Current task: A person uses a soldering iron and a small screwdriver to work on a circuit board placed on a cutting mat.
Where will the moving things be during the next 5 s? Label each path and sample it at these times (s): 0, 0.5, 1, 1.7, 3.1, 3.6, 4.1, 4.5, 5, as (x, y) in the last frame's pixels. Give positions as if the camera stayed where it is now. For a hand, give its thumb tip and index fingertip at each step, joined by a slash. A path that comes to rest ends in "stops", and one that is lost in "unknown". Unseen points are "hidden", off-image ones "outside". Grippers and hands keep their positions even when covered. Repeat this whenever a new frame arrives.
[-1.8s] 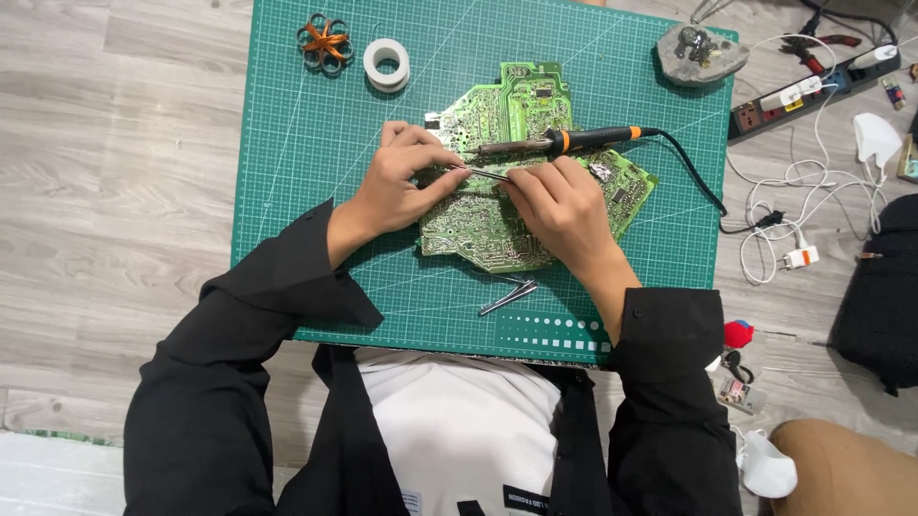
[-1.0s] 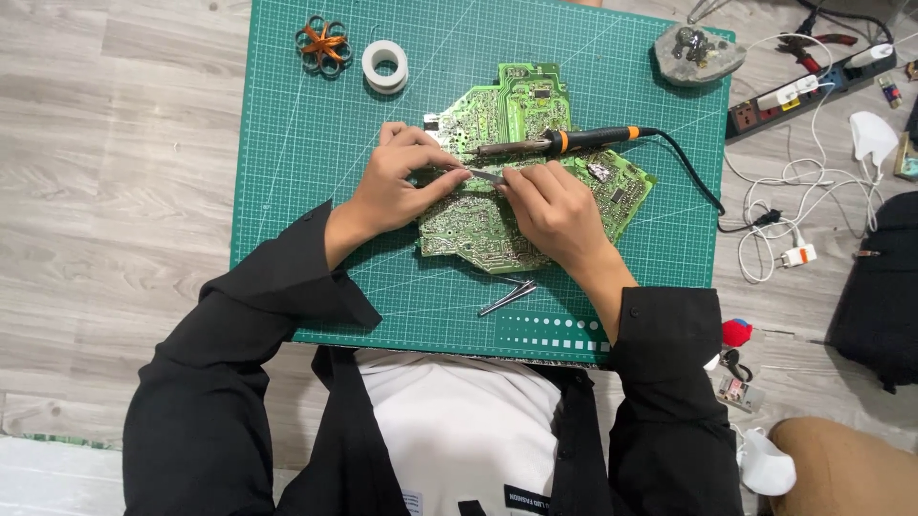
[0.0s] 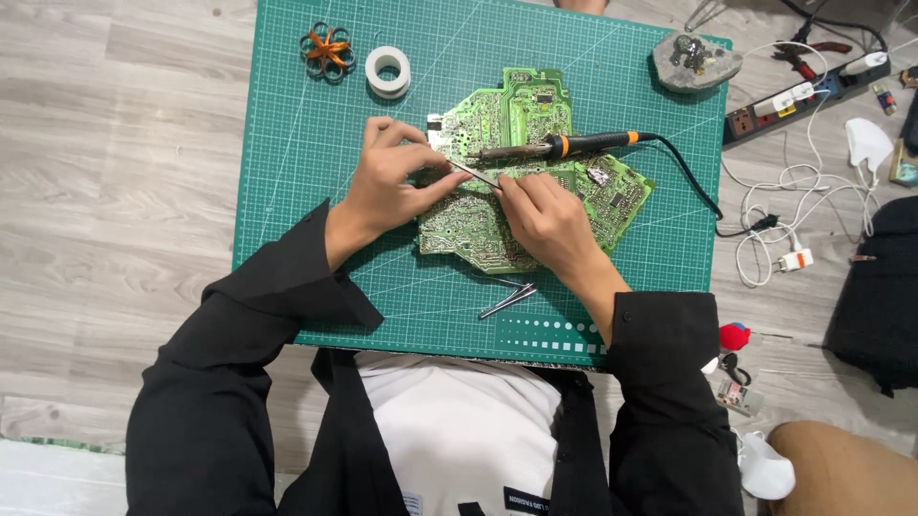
left hand: (466, 172)/(449, 168) (460, 170)/(449, 168) (457, 170)/(449, 170) (451, 166)/(452, 169) (435, 167)/(453, 161) (465, 180)/(462, 158) (458, 177)/(454, 147) (458, 176)/(460, 139) (457, 182)/(460, 131)
right hand: (505, 185)/(501, 178) (503, 187)/(503, 177) (502, 186)/(504, 177) (505, 184)/(504, 174) (497, 186)/(499, 181) (489, 189)/(489, 187) stops

